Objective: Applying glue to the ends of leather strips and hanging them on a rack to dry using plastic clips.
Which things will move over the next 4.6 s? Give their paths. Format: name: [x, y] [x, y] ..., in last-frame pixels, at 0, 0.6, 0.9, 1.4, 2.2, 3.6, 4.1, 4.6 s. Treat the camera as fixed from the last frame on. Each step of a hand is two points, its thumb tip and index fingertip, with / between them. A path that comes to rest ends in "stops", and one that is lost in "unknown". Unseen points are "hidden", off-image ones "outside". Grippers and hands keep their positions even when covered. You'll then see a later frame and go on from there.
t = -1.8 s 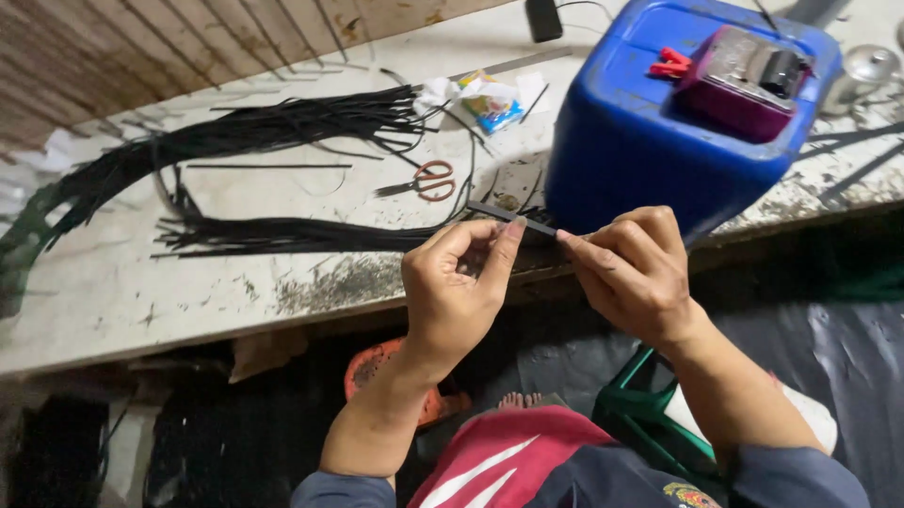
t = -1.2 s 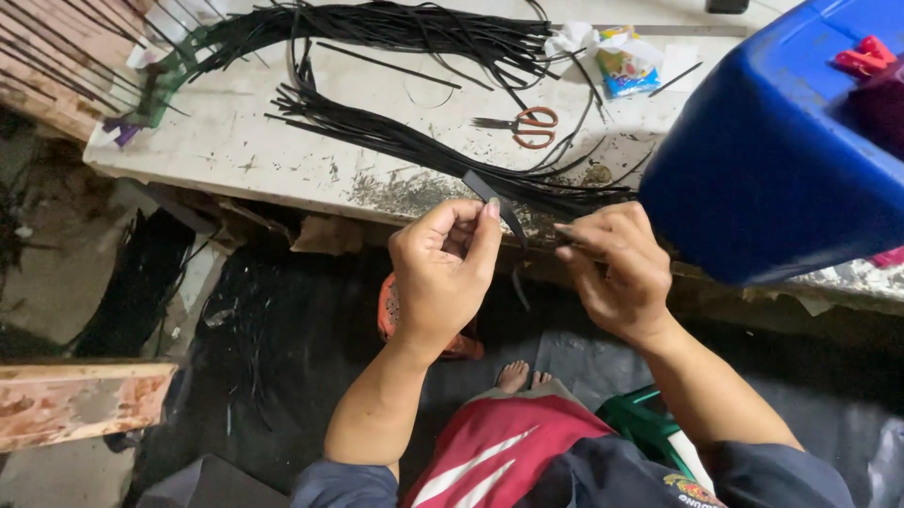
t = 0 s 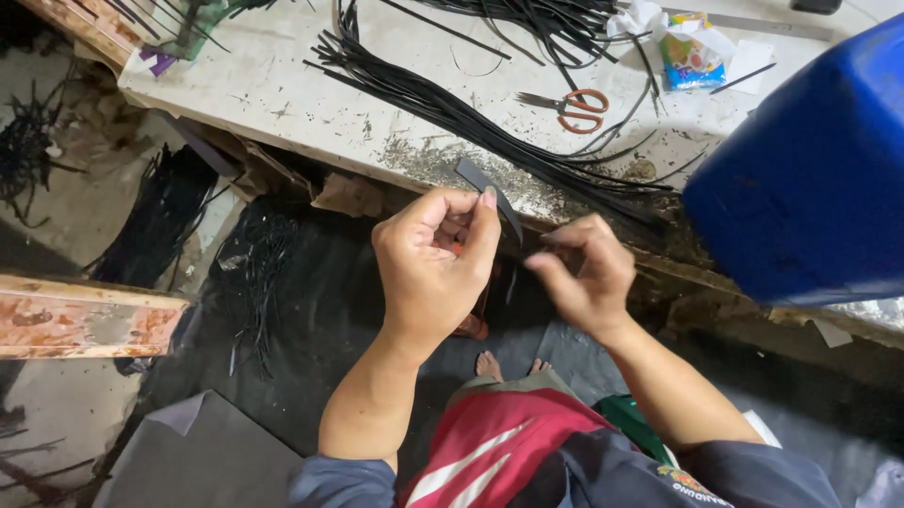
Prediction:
black leather strip: [514, 233] [444, 218] [424, 221] [415, 213] [308, 162] outside outside outside
left hand: [482, 197]/[490, 219] [356, 190]/[361, 211] [287, 188]/[294, 206] [236, 185]/[242, 215] [191, 228]/[200, 245] [112, 100]/[126, 114] [109, 13]/[111, 22] outside
right hand: [528, 256]/[553, 242] [477, 241]/[498, 245] [480, 244]/[494, 246] [482, 217]/[493, 217] [369, 86]/[381, 99] unknown

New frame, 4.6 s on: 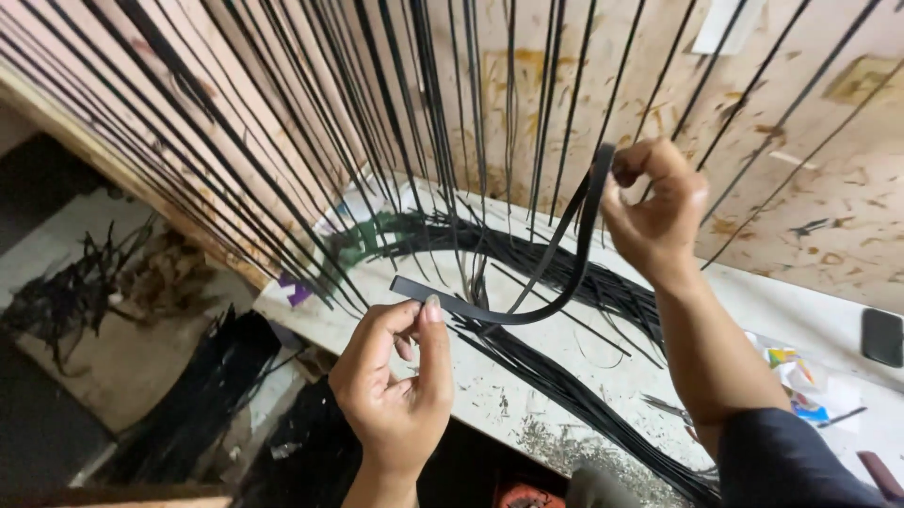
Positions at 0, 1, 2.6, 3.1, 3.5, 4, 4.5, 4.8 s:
black leather strip: [583, 247] [578, 184] [334, 218] [332, 112] [331, 117] [334, 133] [339, 124] [336, 120]
left hand: [431, 310]/[428, 316] outside outside outside outside outside outside outside
right hand: [612, 165]/[620, 183] [565, 230]/[579, 233] unknown

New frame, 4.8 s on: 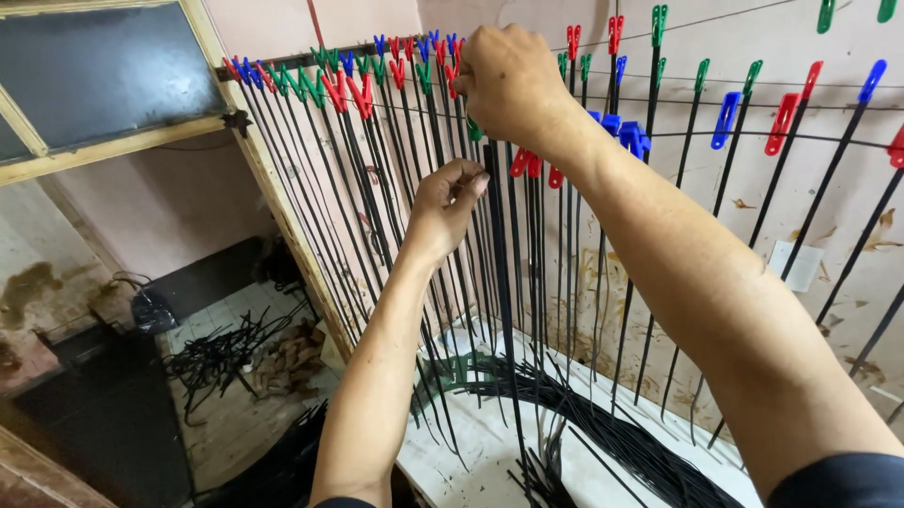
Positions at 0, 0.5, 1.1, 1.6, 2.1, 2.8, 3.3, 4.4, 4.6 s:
black leather strip: [506, 310] [502, 316] [509, 314] [509, 315] [491, 314] [449, 297] [443, 277] [553, 303] [553, 303]
green plastic clip: [475, 127] [475, 131] [475, 132] [475, 133] [446, 122] [414, 110] hidden hidden hidden
left hand: [486, 182]/[486, 190] [482, 179]/[485, 180] [478, 176]/[483, 177] [480, 171]/[484, 174] [465, 195]/[476, 190] [429, 231]/[444, 225] [427, 248]/[436, 241] [529, 387]/[538, 380] [548, 407]/[557, 404]
right hand: [467, 74]/[483, 99] [459, 84]/[483, 104] [459, 88]/[486, 107] [451, 95]/[485, 107] [436, 86]/[453, 91] [392, 82]/[412, 83] [377, 88]/[396, 86] [521, 294]/[514, 279] [542, 328]/[534, 319]

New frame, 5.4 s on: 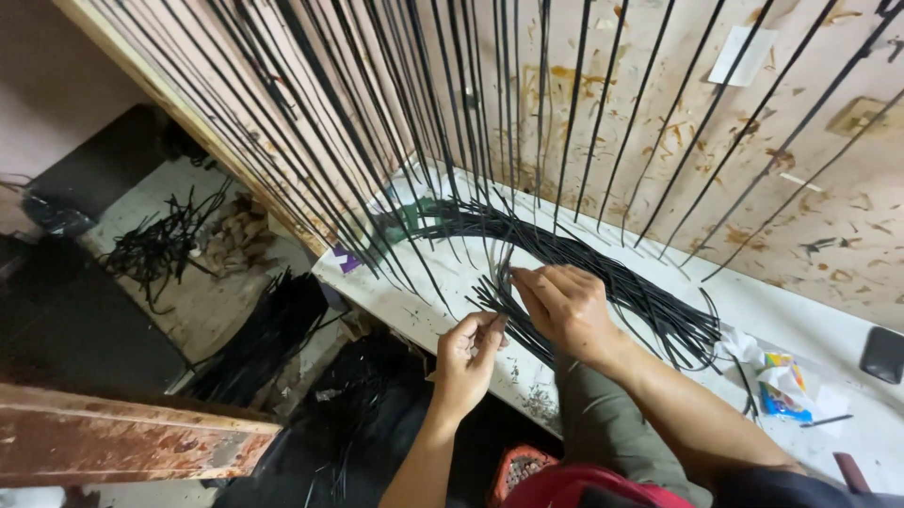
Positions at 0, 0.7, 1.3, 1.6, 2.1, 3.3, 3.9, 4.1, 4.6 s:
left hand: [501, 324]/[509, 322] [529, 338]/[535, 339] [539, 349]/[543, 349] [568, 378]/[571, 374] [649, 452]/[654, 446] [661, 455]/[660, 446] [645, 408]/[646, 402] [645, 401]/[647, 395] [649, 391]/[649, 385]
right hand: [519, 279]/[516, 281] [554, 304]/[552, 301] [600, 322]/[599, 320] [630, 355]/[630, 354] [659, 458]/[658, 454] [685, 429]/[689, 432] [681, 382]/[685, 378] [669, 379]/[673, 373] [643, 380]/[652, 365]

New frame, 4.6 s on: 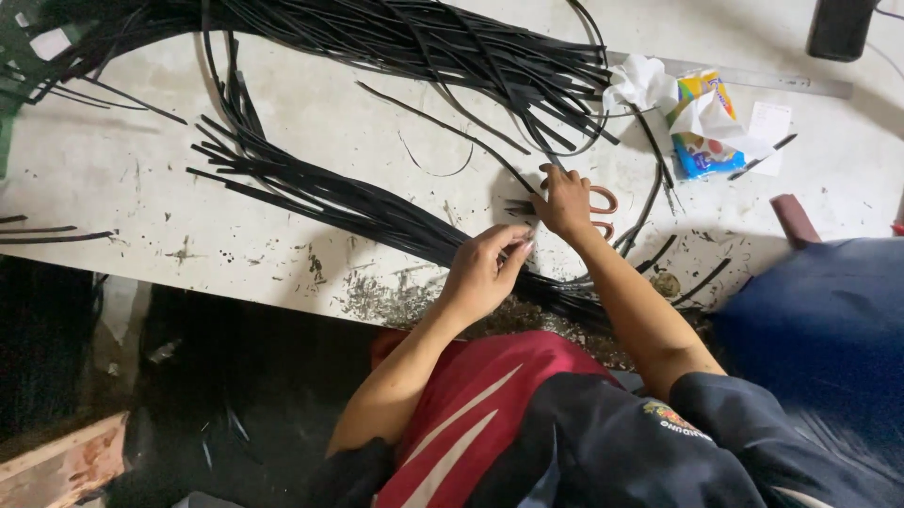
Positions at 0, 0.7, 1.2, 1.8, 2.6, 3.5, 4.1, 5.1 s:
thin black leather strip: [455, 130] [442, 116] [412, 106] [426, 129] [369, 91] [330, 62] [354, 122] [369, 95]
left hand: [534, 246]/[533, 233] [515, 233]/[514, 222] [495, 216]/[496, 208] [515, 219]/[513, 209] [499, 206]/[500, 198] [492, 212]/[492, 204] [540, 305]/[550, 286] [531, 306]/[542, 293]
right hand: [534, 199]/[542, 170] [526, 181]/[521, 153] [507, 165]/[500, 140] [516, 185]/[516, 159] [467, 136]/[455, 112] [481, 116]/[462, 115] [516, 170]/[516, 177] [496, 154]/[493, 149]

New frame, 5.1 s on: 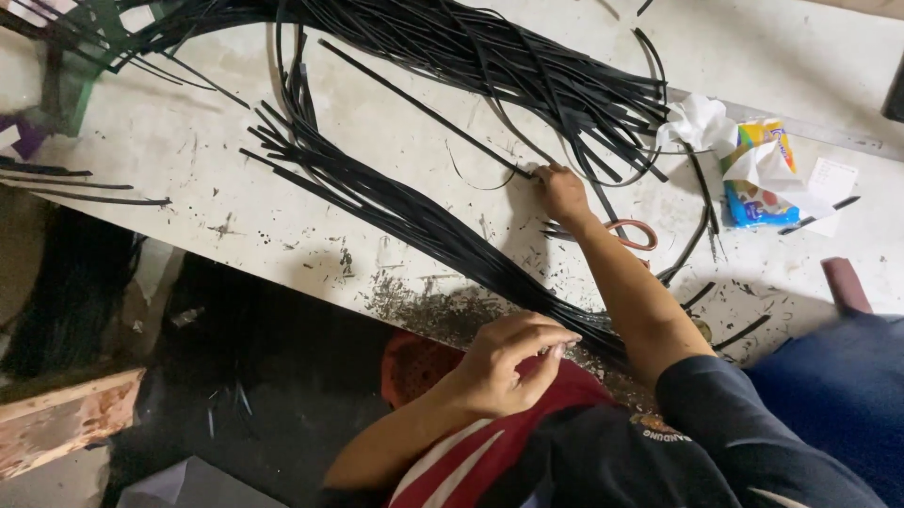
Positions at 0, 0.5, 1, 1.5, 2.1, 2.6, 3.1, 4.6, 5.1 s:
black leather strip: hidden hidden hidden hidden hidden hidden hidden [605, 339] [708, 408]
left hand: [560, 348]/[575, 338] [554, 315]/[567, 303] [549, 297]/[564, 284] [562, 311]/[577, 299] [579, 386]/[570, 384] [568, 371]/[558, 369] [586, 304]/[579, 301] [601, 344]/[598, 323] [681, 395]/[681, 384]
right hand: [538, 180]/[536, 174] [537, 166]/[534, 160] [550, 139]/[543, 131] [553, 158]/[556, 152] [534, 241]/[537, 230] [555, 171]/[554, 142] [574, 127]/[582, 99] [628, 350]/[619, 357] [754, 446]/[733, 431]

